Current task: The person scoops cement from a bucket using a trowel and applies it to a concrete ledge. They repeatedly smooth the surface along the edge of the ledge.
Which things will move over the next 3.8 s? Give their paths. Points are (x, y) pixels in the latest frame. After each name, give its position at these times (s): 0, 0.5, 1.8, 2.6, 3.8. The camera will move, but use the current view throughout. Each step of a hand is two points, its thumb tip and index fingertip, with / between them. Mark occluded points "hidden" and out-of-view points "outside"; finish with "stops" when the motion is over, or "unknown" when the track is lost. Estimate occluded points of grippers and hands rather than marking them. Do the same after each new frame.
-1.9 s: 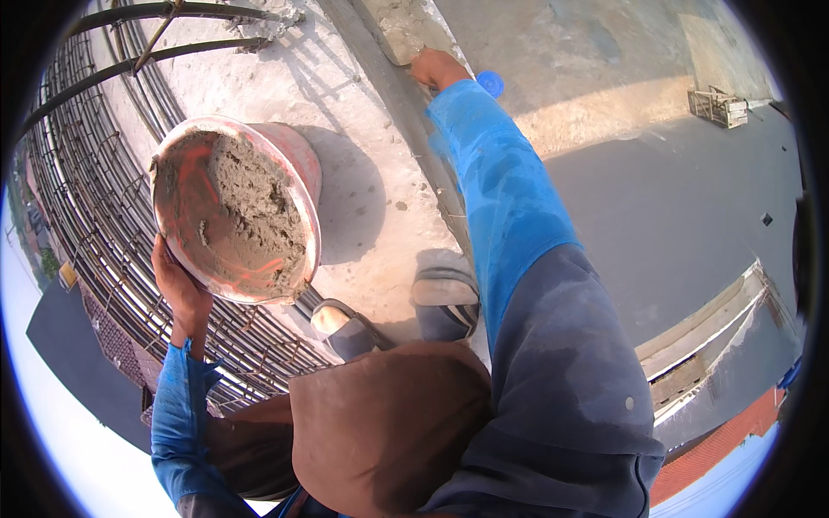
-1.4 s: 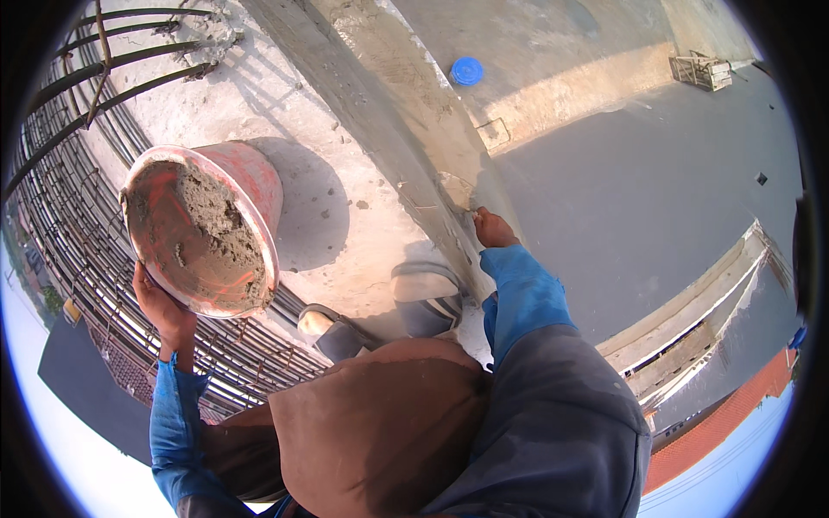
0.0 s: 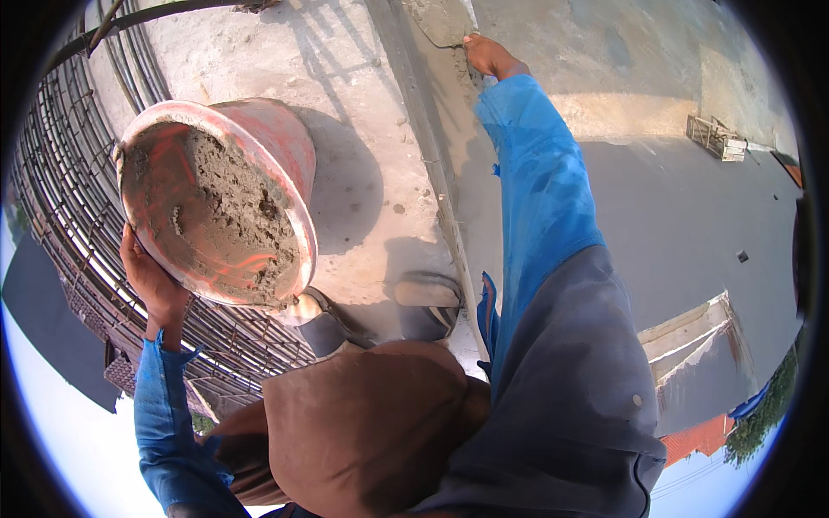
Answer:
metal trowel with wooden handle: (443, 31) (473, 213) (473, 160) (482, 251) (466, 60)
left hand: (127, 230)/(147, 202) (118, 220)/(138, 192) (139, 261)/(157, 240) (132, 255)/(143, 229) (147, 281)/(154, 259)
right hand: (470, 38)/(470, 39) (491, 233)/(494, 233) (493, 167)/(494, 167) (496, 267)/(498, 263) (494, 66)/(500, 62)

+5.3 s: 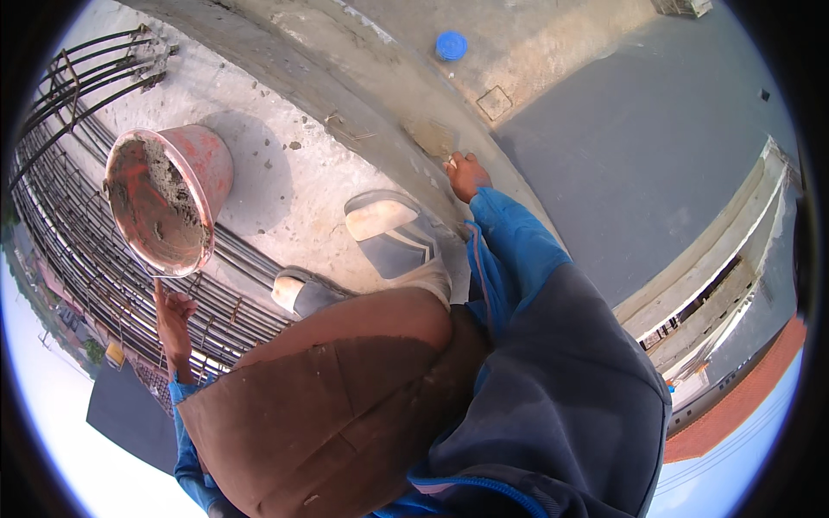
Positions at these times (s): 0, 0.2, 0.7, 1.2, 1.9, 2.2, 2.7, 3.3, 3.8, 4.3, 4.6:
pink plastic cement bucket: (166, 196) (166, 196) (166, 196) (166, 196) (166, 196) (166, 196) (166, 196) (166, 196) (166, 196) (162, 178) (153, 185)
metal trowel with wooden handle: (437, 146) (433, 148) (414, 113) (459, 163) (439, 123) (383, 42) (432, 118) (459, 123) (515, 201) (309, 45) (129, 118)
left hand: (155, 293)/(161, 277) (159, 294)/(166, 278) (161, 287)/(172, 274) (163, 294)/(172, 280) (163, 314)/(168, 296) (176, 325)/(180, 309) (162, 311)/(171, 295) (127, 283)/(142, 266) (125, 260)/(146, 243) (116, 227)/(128, 207) (99, 208)/(116, 184)
right hand: (446, 166)/(453, 160) (442, 168)/(449, 161) (435, 121)/(441, 121) (479, 175)/(483, 174) (457, 110)/(452, 107) (404, 60)/(399, 55) (446, 118)/(450, 119) (475, 143)/(479, 143) (519, 214)/(523, 219) (385, 94)/(378, 62) (192, 110)/(171, 95)

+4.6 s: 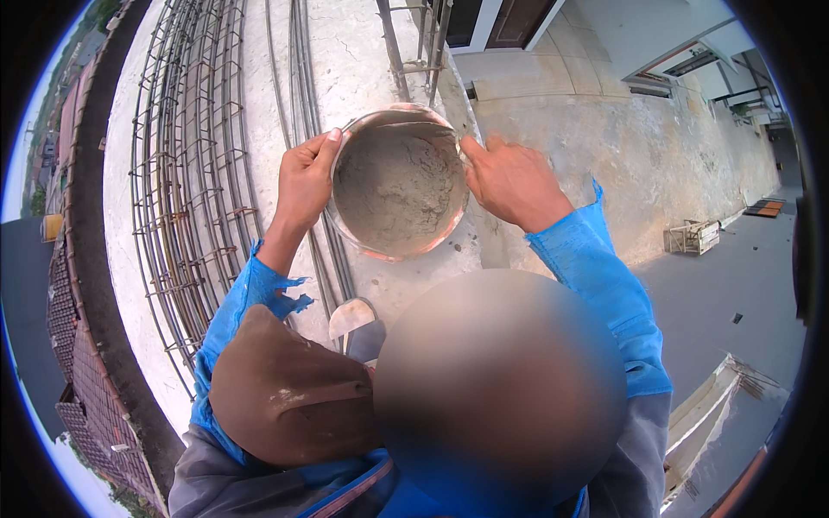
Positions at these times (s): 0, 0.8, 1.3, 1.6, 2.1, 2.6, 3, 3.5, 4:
pink plastic cement bucket: (399, 183) (408, 188) (403, 185) (409, 199) (395, 195) (379, 189) (385, 189) (392, 187) (402, 185)
metal trowel with wooden handle: (430, 129) (417, 245) (406, 216) (410, 236) (390, 232) (477, 177) (456, 172) (473, 185) (473, 212)
left hand: (336, 135)/(353, 139) (359, 156)/(374, 150) (338, 148)/(359, 144) (347, 169)/(363, 159) (328, 173)/(345, 165) (295, 177)/(316, 169) (307, 171)/(328, 164) (317, 176)/(336, 166) (338, 173)/(354, 160)
right hand: (477, 183)/(472, 159) (424, 263)/(436, 254) (446, 245)/(448, 221) (438, 258)/(445, 261) (414, 252)/(421, 257) (517, 203)/(502, 223) (491, 217)/(490, 216) (527, 211)/(538, 196) (520, 205)/(533, 211)

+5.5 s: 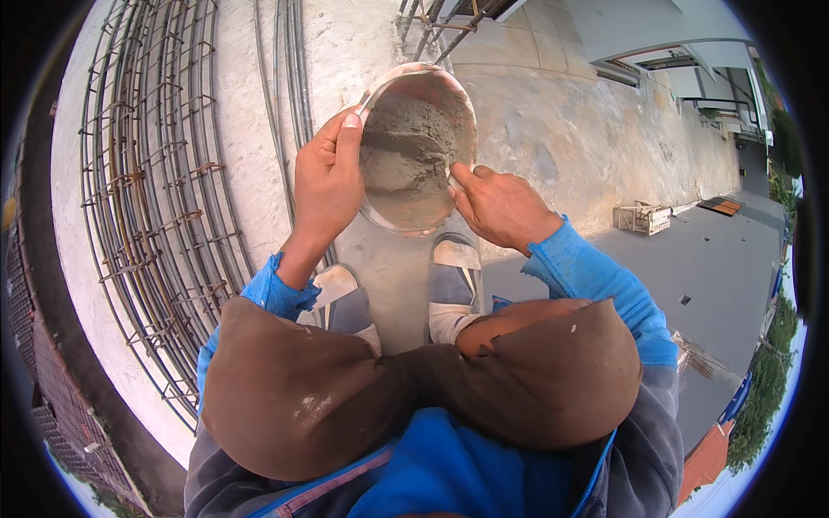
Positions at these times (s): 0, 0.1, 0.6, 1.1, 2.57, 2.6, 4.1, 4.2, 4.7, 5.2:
pink plastic cement bucket: (414, 149) (409, 149) (361, 136) (343, 139) stops
metal trowel with wooden handle: (414, 153) (403, 182) (422, 160) (511, 215) (473, 177) (469, 178) (460, 181) (457, 175) (458, 190) (452, 177)
left hand: (351, 117)/(366, 109) (352, 121)/(365, 112) (260, 114)/(282, 112) (228, 95)/(229, 121) (200, 152)/(196, 146) (200, 150)/(196, 145) (167, 155)/(175, 153) (161, 162)/(169, 160) (150, 153)/(162, 150) (144, 162)/(152, 163)
right hand: (461, 194)/(468, 177) (439, 210)/(446, 198) (470, 204)/(448, 204) (515, 241)/(506, 245) (474, 199)/(470, 205) (470, 200)/(468, 205) (460, 201)/(462, 206) (456, 191)/(457, 197) (462, 206)/(460, 208) (450, 197)/(450, 199)

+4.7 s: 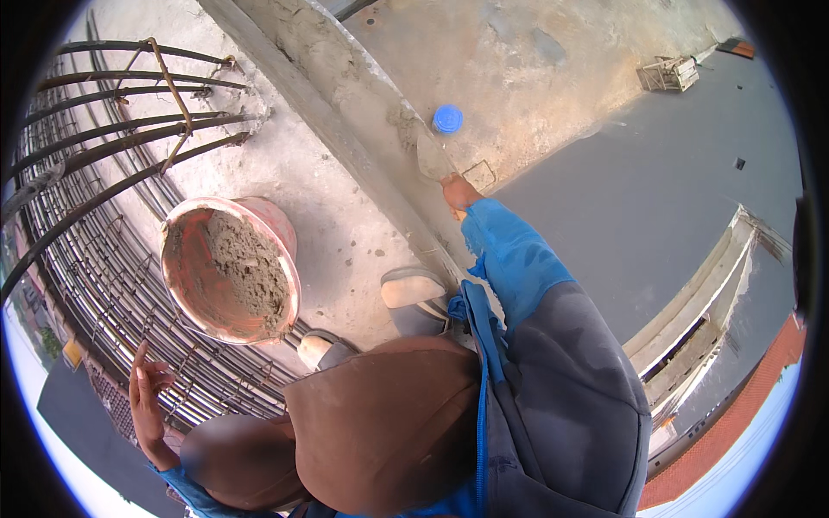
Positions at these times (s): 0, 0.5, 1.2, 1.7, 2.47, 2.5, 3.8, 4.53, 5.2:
metal trowel with wooden handle: (435, 161) (424, 147) (392, 114) (461, 213) (408, 113) (407, 114) (424, 155) (402, 138) (460, 223)
left hand: (139, 364)/(145, 342) (142, 361)/(148, 344) (137, 352)/(143, 337) (136, 349)/(144, 331) (139, 352)/(146, 336) (140, 355)/(146, 339) (146, 364)/(151, 349) (138, 348)/(142, 332) (140, 354)/(143, 337)
right hand: (444, 178)/(448, 176) (429, 172)/(433, 170) (392, 137)/(389, 138) (460, 227)/(465, 232) (405, 132)/(403, 139) (407, 142)/(407, 147) (447, 158)/(453, 161) (410, 164)/(416, 167) (464, 243)/(467, 247)

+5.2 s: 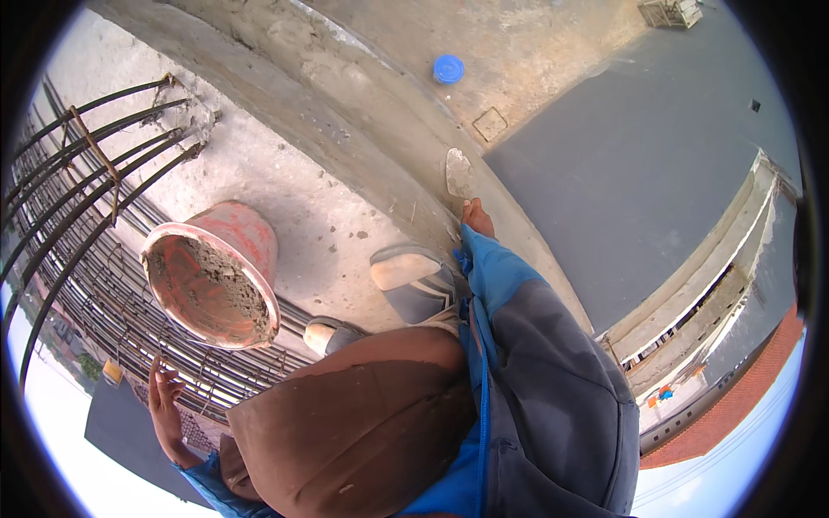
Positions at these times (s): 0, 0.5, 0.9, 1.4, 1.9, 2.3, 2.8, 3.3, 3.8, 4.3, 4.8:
metal trowel with wooden handle: (460, 180) (365, 106) (407, 107) (382, 104) (448, 127) (435, 142) (411, 112) (393, 121) (414, 136) (463, 208) (459, 171)
left hand: (156, 374)/(158, 356) (156, 378)/(157, 360) (161, 386)/(161, 368) (152, 367)/(155, 350) (155, 373)/(158, 355) (151, 370)/(155, 352) (149, 368)/(154, 349) (155, 378)/(161, 361) (146, 364)/(150, 345) (164, 385)/(165, 369) (135, 368)/(130, 347)
right hand: (466, 201)/(471, 205) (387, 120)/(391, 123) (413, 128)/(422, 132) (400, 128)/(409, 131) (448, 147)/(452, 155) (440, 158)/(446, 165) (410, 123)/(402, 137) (409, 139)/(419, 141) (430, 160)/(437, 160) (477, 220)/(483, 220) (468, 194)/(472, 200)

